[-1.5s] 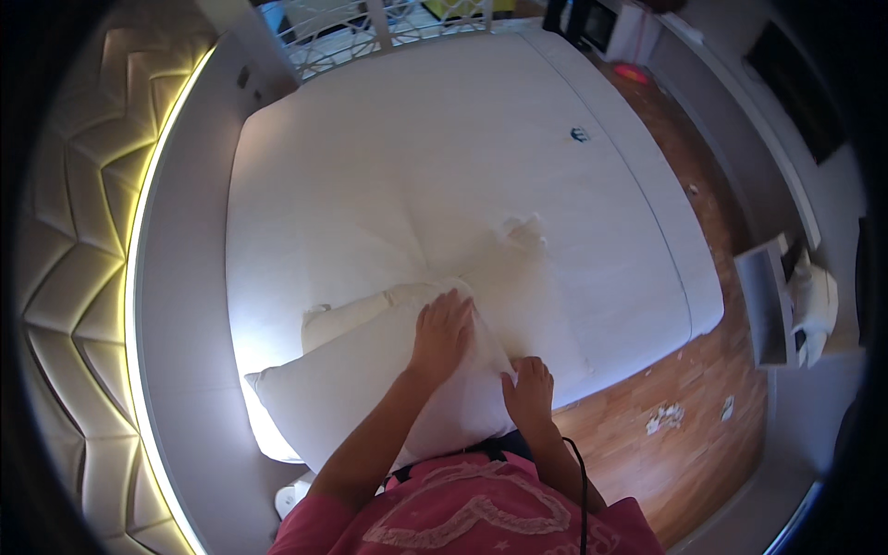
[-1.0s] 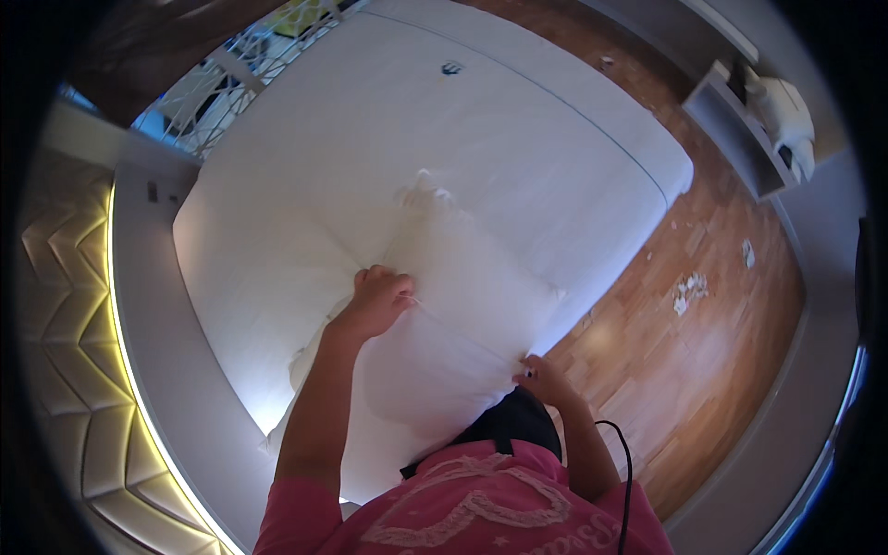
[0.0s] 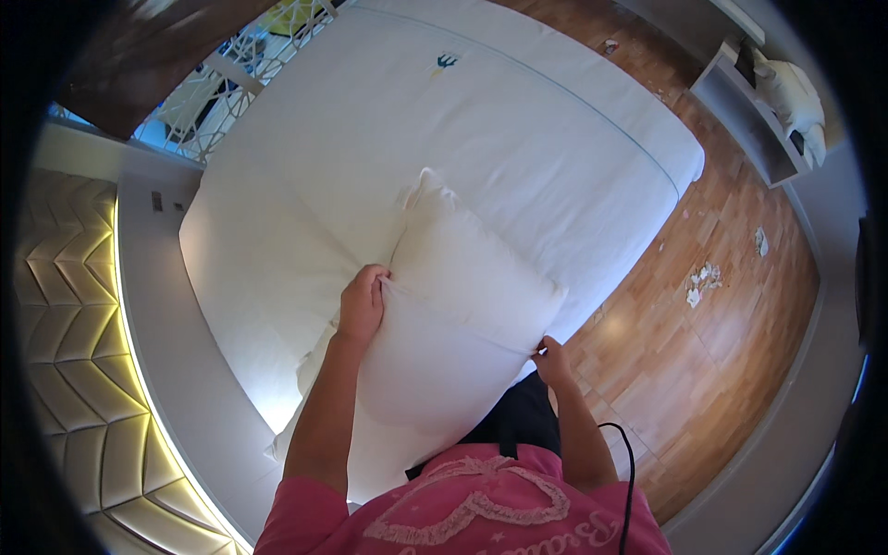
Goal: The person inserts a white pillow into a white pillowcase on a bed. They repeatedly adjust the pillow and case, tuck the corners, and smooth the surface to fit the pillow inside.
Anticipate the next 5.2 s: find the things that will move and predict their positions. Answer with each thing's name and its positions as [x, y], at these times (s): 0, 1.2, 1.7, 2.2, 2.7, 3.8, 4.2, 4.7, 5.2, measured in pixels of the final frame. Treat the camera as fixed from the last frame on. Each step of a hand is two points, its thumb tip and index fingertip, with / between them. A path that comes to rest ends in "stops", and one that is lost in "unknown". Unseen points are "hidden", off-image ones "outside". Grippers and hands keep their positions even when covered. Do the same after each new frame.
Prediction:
white pillow: [444, 312] [425, 329] [423, 336] [403, 351] [418, 347] [400, 345] [409, 354] [420, 344] [422, 337]
white pillowcase: [412, 375] [385, 388] [387, 392] [370, 418] [379, 409] [346, 400] [356, 403] [358, 391] [364, 388]
left hand: [375, 278]/[382, 272] [404, 288]/[395, 299] [379, 304]/[366, 292] [395, 345]/[359, 333] [409, 336]/[381, 340] [438, 407]/[428, 394] [445, 393]/[427, 376] [448, 380]/[444, 375] [445, 408]/[437, 408]
right hand: [529, 355]/[535, 352] [457, 315]/[462, 307] [469, 313]/[470, 275] [433, 347]/[420, 310] [444, 325]/[439, 277] [443, 350]/[424, 318] [458, 360]/[447, 331] [467, 375]/[470, 372] [499, 359]/[504, 358]

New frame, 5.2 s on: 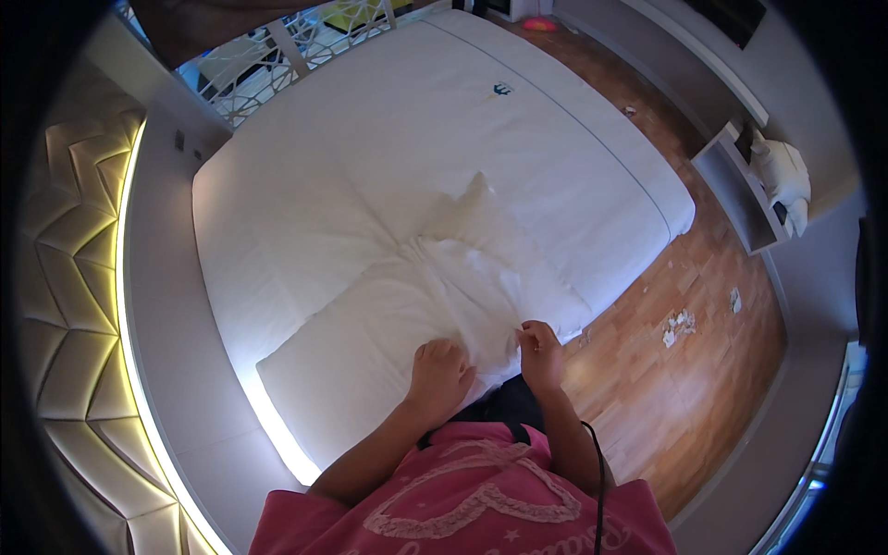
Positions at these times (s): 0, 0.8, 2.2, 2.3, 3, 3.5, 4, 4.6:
white pillow: [458, 298] [466, 294] [425, 290] [415, 292] [369, 292] [345, 356] [368, 351] [387, 353]
white pillowcase: [388, 340] [373, 351] [334, 360] [326, 359] [312, 373] [310, 395] [337, 373] [352, 372]
left hand: [468, 368]/[462, 366] [414, 275]/[412, 272] [359, 286]/[362, 265] [360, 290]/[360, 269] [346, 336]/[348, 325] [396, 349]/[391, 355] [411, 323]/[400, 322] [421, 328]/[419, 335]
right hand: [520, 331]/[525, 331] [489, 327]/[499, 300] [522, 302]/[540, 240] [517, 318]/[531, 240] [456, 299]/[379, 247] [401, 355]/[338, 334] [445, 329]/[400, 294] [406, 283]/[404, 266]

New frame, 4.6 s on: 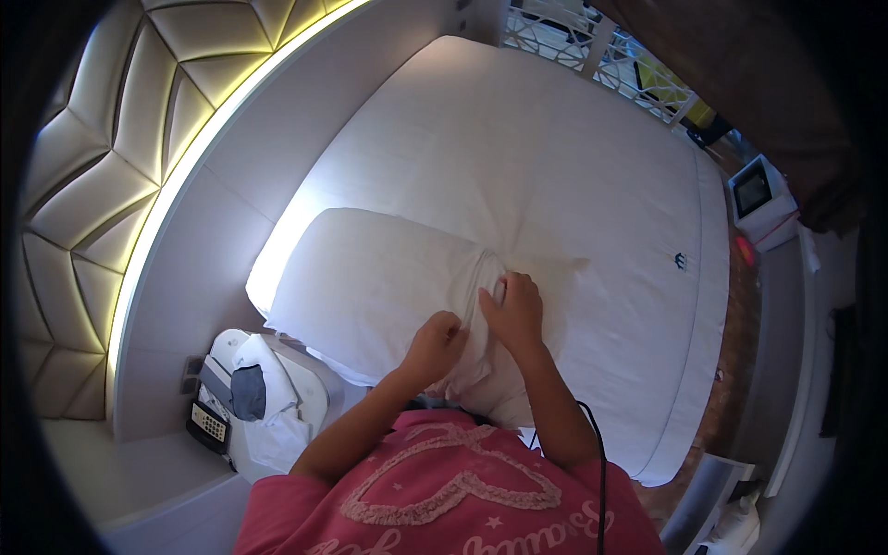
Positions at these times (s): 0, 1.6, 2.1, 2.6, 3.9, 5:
white pillow: [423, 312] [446, 320] [438, 312] [443, 312] [468, 308] [417, 283]
white pillowcase: [388, 291] [390, 291] [379, 287] [381, 279] [382, 268] [356, 266]
left hand: [462, 330]/[454, 331] [421, 263]/[416, 265] [467, 330]/[465, 323] [454, 325]/[450, 321] [436, 289]/[428, 279] [399, 290]/[396, 282]
right hand: [491, 295]/[504, 285] [497, 341]/[493, 337] [484, 309]/[477, 306] [477, 311]/[472, 300] [525, 386]/[536, 356] [421, 301]/[435, 291]

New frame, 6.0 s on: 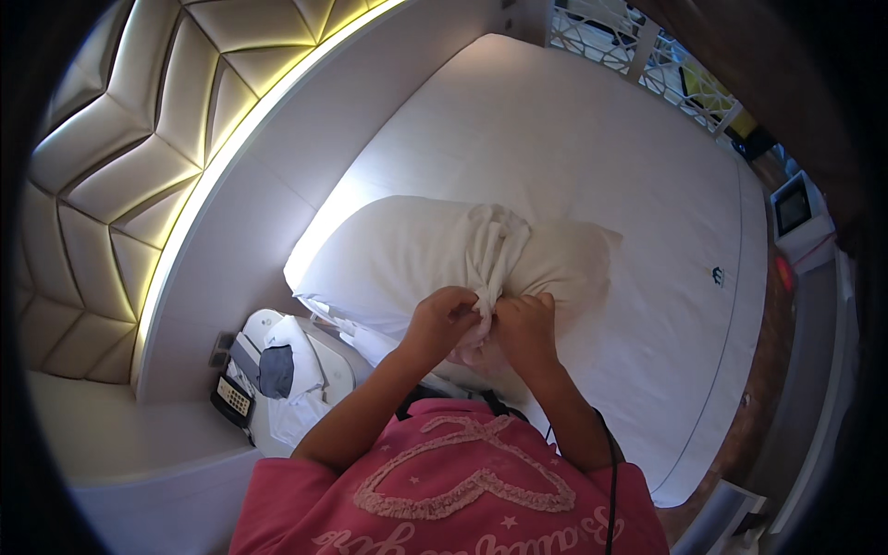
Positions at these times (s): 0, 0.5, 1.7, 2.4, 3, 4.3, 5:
white pillow: [465, 280] [472, 283] [434, 295] [443, 290] [442, 292] [392, 301] [404, 300]
white pillowcase: [409, 264] [414, 264] [397, 265] [412, 243] [422, 254] [371, 256] [381, 246]
left hand: [473, 319]/[472, 303] [477, 319]/[479, 310] [418, 333]/[413, 321] [409, 297]/[404, 281] [407, 321]/[407, 297] [326, 331]/[322, 316] [320, 287]/[317, 273]
right hand: [493, 317]/[498, 320] [508, 330]/[511, 324] [476, 304]/[480, 288] [508, 344]/[520, 318] [490, 323]/[496, 305] [446, 273]/[439, 267] [474, 286]/[478, 283]

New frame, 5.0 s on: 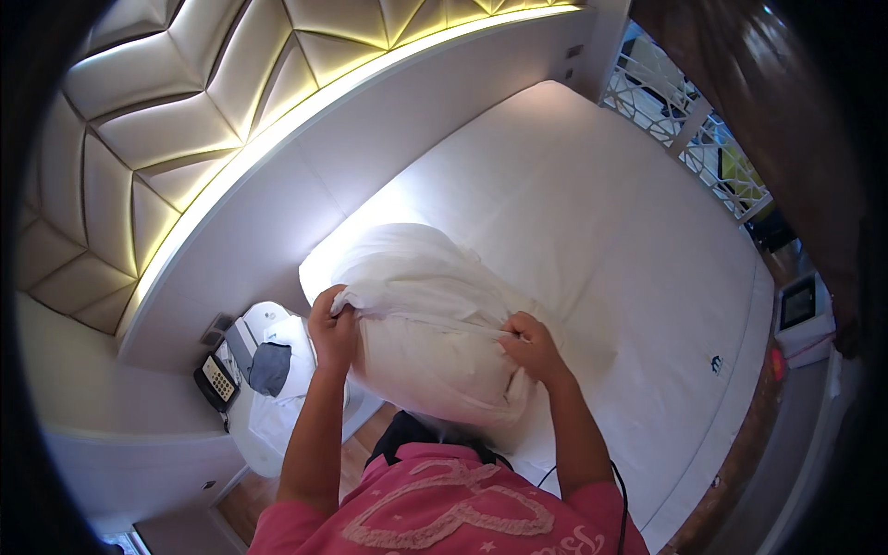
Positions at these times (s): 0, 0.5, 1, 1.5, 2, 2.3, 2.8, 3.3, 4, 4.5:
white pillow: [430, 340] [424, 337] [410, 330] [381, 328] [388, 316] [399, 311] [408, 317] [407, 315] [409, 321] [412, 326]
white pillowcase: [419, 280] [425, 276] [412, 273] [388, 278] [393, 262] [401, 259] [408, 275] [407, 270] [414, 275] [419, 280]
left hand: [346, 304]/[346, 290] [357, 265]/[358, 256] [334, 273]/[331, 264] [441, 357]/[426, 316] [420, 299]/[421, 283] [442, 309]/[441, 295] [454, 353]/[449, 341] [458, 335]/[453, 325] [470, 339]/[475, 318] [474, 343]/[478, 329]
right hand: [502, 341]/[505, 338] [517, 375]/[527, 365] [474, 353]/[487, 338] [452, 323]/[461, 318] [442, 338]/[450, 329] [471, 323]/[478, 306] [479, 339]/[476, 324] [483, 343]/[485, 333] [495, 337]/[502, 334] [505, 344]/[499, 326]

